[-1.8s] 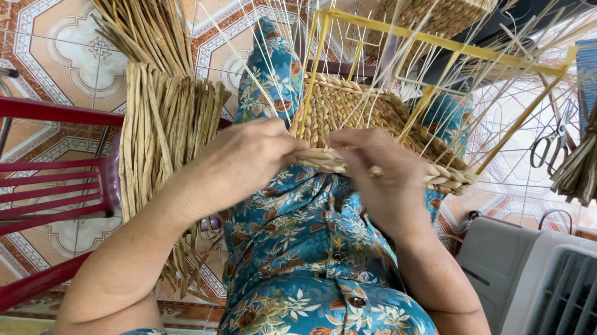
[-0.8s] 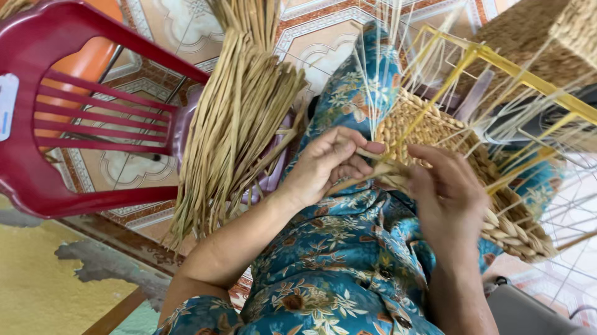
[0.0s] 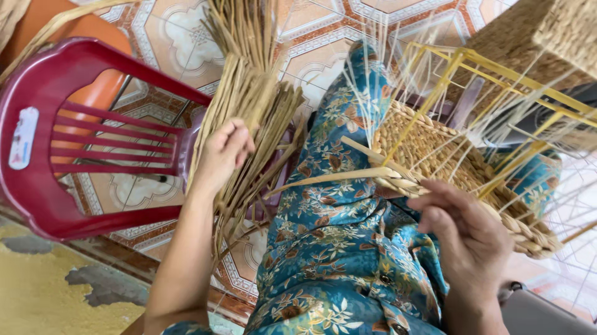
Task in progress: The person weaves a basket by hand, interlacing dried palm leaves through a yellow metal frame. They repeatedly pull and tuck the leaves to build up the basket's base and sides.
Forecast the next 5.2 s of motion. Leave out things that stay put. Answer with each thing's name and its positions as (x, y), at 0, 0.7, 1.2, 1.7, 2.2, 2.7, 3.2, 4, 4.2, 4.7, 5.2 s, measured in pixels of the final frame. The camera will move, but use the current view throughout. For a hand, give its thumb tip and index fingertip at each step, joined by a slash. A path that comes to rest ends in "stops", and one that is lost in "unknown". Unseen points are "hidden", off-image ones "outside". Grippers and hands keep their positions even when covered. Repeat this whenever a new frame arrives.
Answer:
woven basket with yellow metal frame: (462, 158) (499, 171) (495, 168) (496, 169) (496, 170) (491, 172) (498, 177) (443, 139) (438, 142) (433, 132) (442, 131)
short dried leaf strand: (326, 178) (381, 178) (372, 182) (377, 183) (381, 184) hidden hidden (488, 221) (465, 221) (484, 185) outside
long dried leaf strand: (257, 107) (273, 189) (294, 172) (306, 161) (311, 165) (316, 170) (321, 175) (406, 270) (407, 267) (411, 263) (422, 265)
left hand: (245, 133)/(254, 132) (374, 191)/(391, 164) (387, 167)/(391, 156) (389, 169)/(388, 158) (387, 180)/(373, 161) (391, 179)/(388, 168) (369, 158)/(379, 152) (339, 108)/(337, 90) (343, 117)/(339, 101) (479, 210)/(485, 211) (535, 218)/(525, 215)
right hand: (432, 205)/(435, 179) (415, 180)/(427, 167) (407, 172)/(417, 164) (413, 169)/(419, 165) (413, 176)/(417, 169) (414, 178)/(417, 169) (395, 171)/(409, 169) (539, 227)/(547, 220) (521, 227)/(524, 217) (524, 215)/(527, 209) (538, 212)/(540, 206)

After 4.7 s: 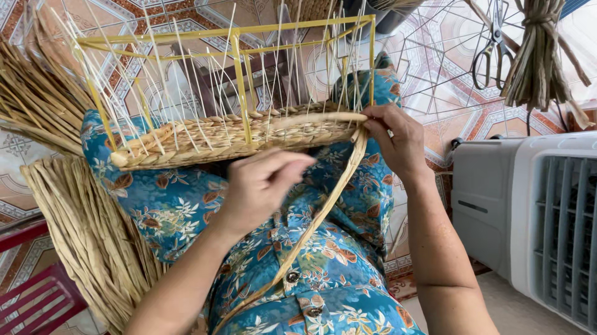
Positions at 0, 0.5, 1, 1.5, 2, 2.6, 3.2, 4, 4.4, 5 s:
short dried leaf strand: (317, 118) (425, 80) (379, 117) (304, 135) (338, 133) (324, 143) (301, 192) (327, 209) (317, 125) (364, 69)
long dried leaf strand: (310, 233) (308, 234) (307, 237) (308, 235) (287, 263) (178, 154) (286, 24) (146, 145) (146, 141) (145, 154)
left hand: (300, 165)/(308, 160) (369, 119)/(364, 120) (356, 147)/(365, 136) (350, 122)/(344, 114) (370, 188)/(365, 154) (324, 127)/(317, 121) (352, 116)/(338, 119) (330, 148)/(324, 136) (312, 117)/(308, 108) (345, 118)/(335, 125)
right hand: (367, 118)/(364, 111) (371, 109)/(367, 103) (358, 117)/(350, 116) (357, 114)/(349, 110) (350, 106)/(353, 102) (332, 126)/(331, 107) (352, 107)/(352, 105) (333, 104)/(336, 98) (323, 122)/(320, 108) (336, 110)/(338, 107)

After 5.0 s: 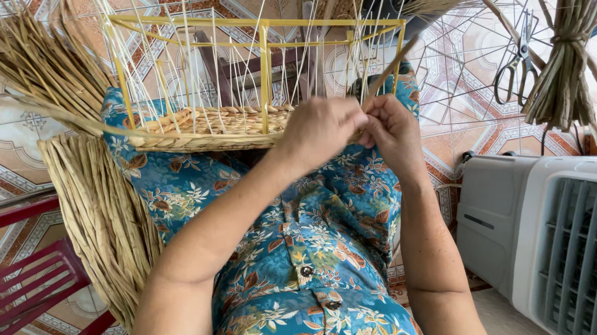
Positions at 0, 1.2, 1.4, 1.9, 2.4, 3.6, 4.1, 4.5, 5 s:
short dried leaf strand: (390, 69) (321, 135) (321, 135) (321, 135) hidden hidden hidden hidden hidden
long dried leaf strand: (159, 136) (282, 178) (282, 178) (282, 178) (207, 213) (194, 174) (165, 184) (180, 201) (187, 227)
long dried leaf strand: hidden (67, 150) (69, 144) (210, 152) (192, 171) (278, 130) (173, 134) (358, 50) (142, 90)
left hand: (366, 118)/(355, 123) (80, 164)/(71, 168) (81, 161)/(75, 164) (184, 161)/(186, 160) (345, 147)/(349, 131) (347, 169)/(347, 125) (315, 122)/(311, 110) (343, 115)/(341, 117) (298, 131)/(288, 120)
right hand: (357, 109)/(359, 106) (405, 118)/(402, 119) (406, 118)/(403, 121) (353, 172)/(360, 149) (377, 135)/(378, 119) (355, 107)/(363, 107) (337, 134)/(339, 117) (352, 120)/(349, 112) (341, 125)/(337, 120)

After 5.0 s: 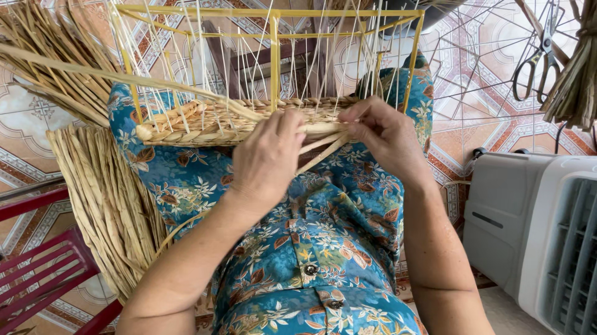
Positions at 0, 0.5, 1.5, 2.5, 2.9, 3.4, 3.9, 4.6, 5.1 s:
long dried leaf strand: (191, 221) (210, 158) (184, 126) (243, 179) (212, 168) (223, 148) (195, 191) (210, 206) (230, 103)
long dried leaf strand: (149, 82) (144, 76) (144, 80) (226, 180) (190, 161) (207, 152) (336, 47) (159, 90) (158, 90)
left hand: (310, 127)/(299, 115) (310, 128)/(312, 116) (334, 144)/(334, 88) (210, 232)/(203, 222) (316, 132)/(317, 125) (197, 146)/(195, 138) (329, 106)/(330, 108) (292, 149)/(291, 125) (294, 151)/(272, 139)
right hand: (353, 121)/(350, 116) (348, 129)/(347, 112) (338, 122)/(339, 114) (334, 115)/(338, 110) (360, 106)/(359, 98) (320, 140)/(318, 120) (339, 117)/(341, 109) (328, 116)/(324, 104) (306, 120)/(308, 110)

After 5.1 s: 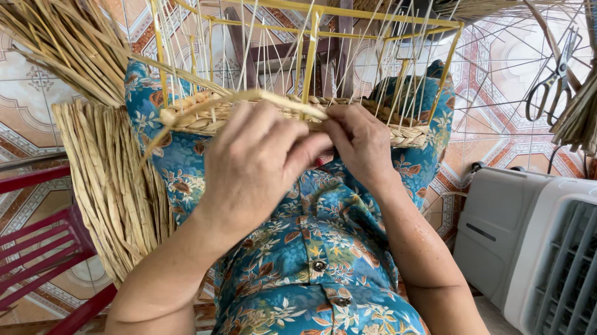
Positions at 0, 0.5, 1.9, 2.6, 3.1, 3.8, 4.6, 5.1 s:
woven basket with yellow metal frame: (306, 88) (309, 90) (309, 90) (311, 88) (316, 91) (318, 91) (322, 86) (324, 91)
long dried leaf strand: (238, 96) (253, 101) (233, 261) (196, 259) (328, 63) (331, 70) (207, 149) (207, 149)
long dried leaf strand: (187, 76) (229, 69) (211, 207) (197, 177) (258, 159) (276, 185) (285, 184) (285, 184)
left hand: (324, 150)/(302, 137) (302, 119)/(312, 112) (317, 142)/(307, 117) (298, 145)/(309, 131) (280, 98)/(301, 94) (299, 122)/(299, 119) (223, 162)/(182, 120) (223, 165)/(190, 130)
right hand: (330, 121)/(333, 111) (347, 120)/(349, 112) (326, 126)/(320, 121) (355, 101)/(352, 93) (327, 111)/(332, 105) (333, 107)/(323, 96) (450, 100)/(442, 87) (404, 128)/(397, 117)

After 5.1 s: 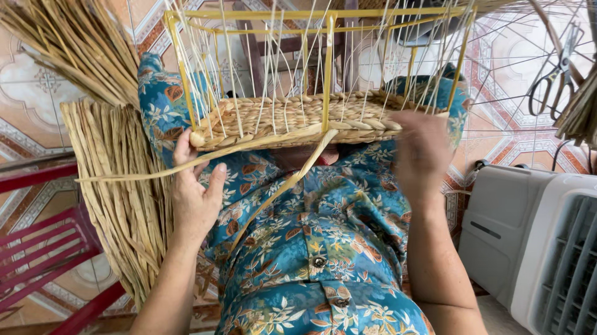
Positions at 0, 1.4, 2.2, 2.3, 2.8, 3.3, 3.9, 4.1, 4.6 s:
woven basket with yellow metal frame: (322, 91) (327, 93) (314, 94) (317, 94) (309, 86) (312, 80) (308, 81) (307, 82) (306, 90)
long dried leaf strand: (210, 156) (156, 142) (168, 215) (165, 224) (224, 179) stops
long dried leaf strand: (285, 187) (193, 110) (129, 117) (264, 145) (193, 152) stops
long dried leaf strand: hidden hidden hidden hidden hidden hidden (79, 131) (90, 131) (46, 95)
left hand: (222, 166)/(188, 132) (305, 113)/(302, 121) (268, 149)/(255, 138) (258, 151)/(243, 151) (122, 150)/(118, 150) (121, 130)/(121, 131) (92, 151)/(81, 147) (103, 149)/(84, 152) (18, 136)/(38, 118)
right hand: (402, 128)/(395, 116) (321, 119)/(324, 113) (304, 126)/(305, 119) (304, 119)/(306, 114) (346, 108)/(342, 107) (351, 116)/(344, 111) (341, 120)/(332, 115) (335, 119)/(327, 115) (333, 125)/(331, 105)

